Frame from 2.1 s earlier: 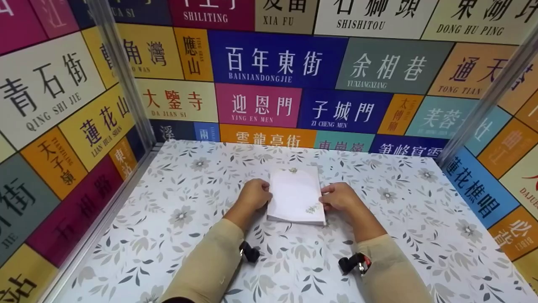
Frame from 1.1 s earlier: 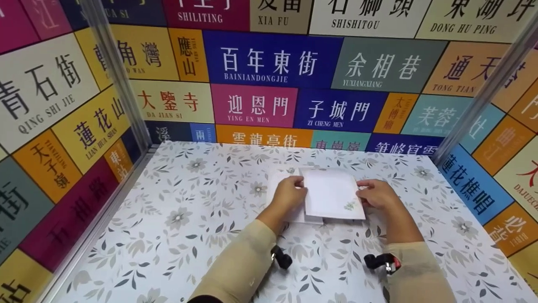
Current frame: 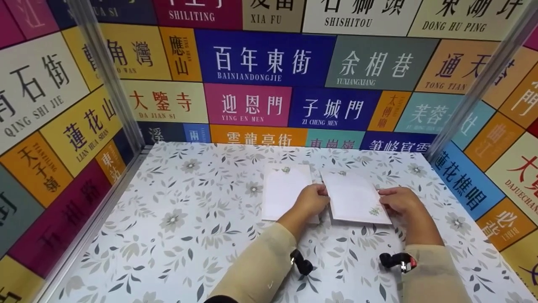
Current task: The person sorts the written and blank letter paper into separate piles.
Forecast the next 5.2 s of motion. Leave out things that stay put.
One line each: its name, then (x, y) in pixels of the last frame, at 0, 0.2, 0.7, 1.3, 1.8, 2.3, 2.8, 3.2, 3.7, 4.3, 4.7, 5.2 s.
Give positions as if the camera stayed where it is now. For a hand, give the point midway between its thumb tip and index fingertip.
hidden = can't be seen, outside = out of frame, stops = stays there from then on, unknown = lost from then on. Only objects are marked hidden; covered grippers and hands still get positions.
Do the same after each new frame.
left hand: (334, 191) (333, 193) (328, 189) (295, 172) (273, 170) (276, 178) (281, 199) (281, 197) (280, 196) (280, 189) (272, 181) (269, 182)
right hand: (383, 193) (385, 196) (379, 187) (343, 178) (318, 176) (315, 187) (311, 202) (311, 201) (311, 199) (312, 194) (316, 183) (318, 186)

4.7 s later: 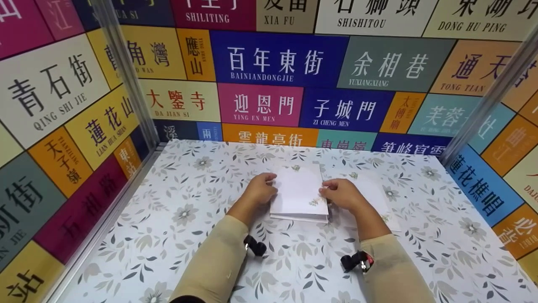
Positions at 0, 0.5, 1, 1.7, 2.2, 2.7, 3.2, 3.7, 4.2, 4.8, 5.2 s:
blank floral letter paper: (299, 189) (298, 189) (301, 185) (318, 183) (344, 188) (364, 188) (366, 197) stops
left hand: (281, 180) (279, 181) (279, 180) (295, 178) (321, 183) (339, 185) (343, 191) (342, 190) (322, 182) (290, 173) (286, 179)
right hand: (326, 183) (327, 187) (331, 183) (348, 179) (373, 185) (396, 189) (397, 196) (393, 189) (362, 183) (331, 178) (322, 183)

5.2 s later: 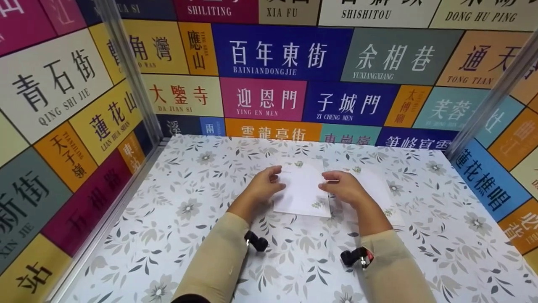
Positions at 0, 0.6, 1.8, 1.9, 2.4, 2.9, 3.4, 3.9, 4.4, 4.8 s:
written floral letter paper: (301, 188) (301, 188) (301, 186) (302, 186) (302, 186) (301, 184) (285, 177) (253, 176) (237, 177) (234, 180)
left hand: (289, 173) (293, 194) (293, 191) (293, 190) (286, 177) (282, 176) (265, 169) (235, 170) (219, 172) (215, 175)
right hand: (325, 177) (323, 197) (323, 194) (323, 194) (330, 183) (333, 182) (317, 176) (286, 175) (268, 177) (266, 180)

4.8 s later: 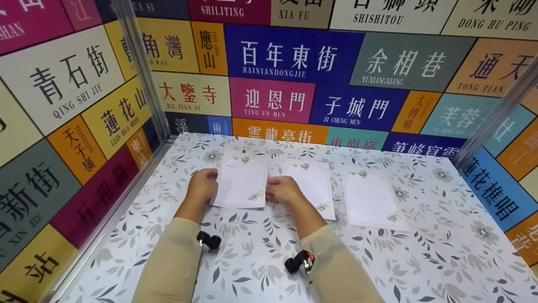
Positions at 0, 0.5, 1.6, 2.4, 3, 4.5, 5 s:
left hand: (221, 174) (220, 174) (269, 171) (298, 182) (303, 198) (292, 182) (286, 183)
right hand: (271, 181) (274, 181) (321, 177) (333, 185) (327, 201) (334, 187) (336, 191)

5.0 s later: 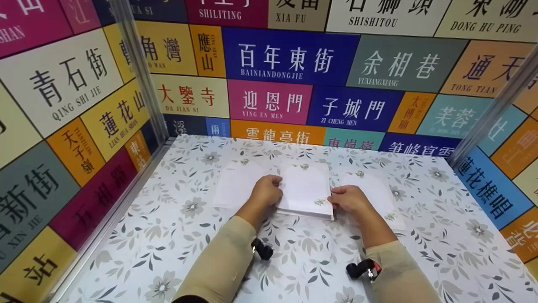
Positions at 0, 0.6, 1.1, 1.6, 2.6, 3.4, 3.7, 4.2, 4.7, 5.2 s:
blank floral letter paper: (305, 188) (305, 187) (309, 184) (333, 184) (373, 193) stops
left hand: (285, 184) (286, 181) (287, 177) (311, 179) (351, 195) (351, 193) (346, 188) (332, 173) (303, 168) (289, 170)
right hand: (334, 192) (335, 191) (338, 186) (362, 187) (402, 195) (407, 196) (395, 186) (370, 179) (344, 175) (331, 177)

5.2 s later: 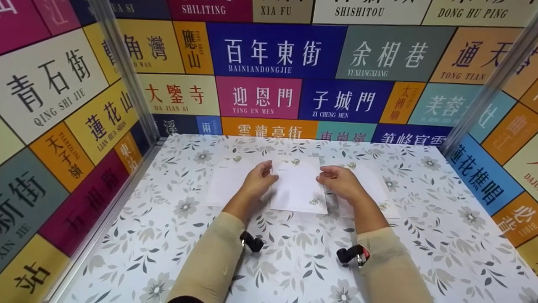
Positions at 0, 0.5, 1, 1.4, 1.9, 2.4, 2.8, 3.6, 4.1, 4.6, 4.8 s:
written floral letter paper: (298, 185) (298, 185) (298, 185) (298, 184) (297, 184) (299, 182) (297, 180) (251, 173) (235, 178) stops
left hand: (281, 166) (290, 190) (290, 190) (290, 188) (290, 187) (281, 177) (278, 175) (233, 168) (217, 171) stops
right hand: (323, 170) (319, 194) (319, 194) (319, 193) (320, 189) (329, 180) (327, 178) (282, 171) (263, 178) stops

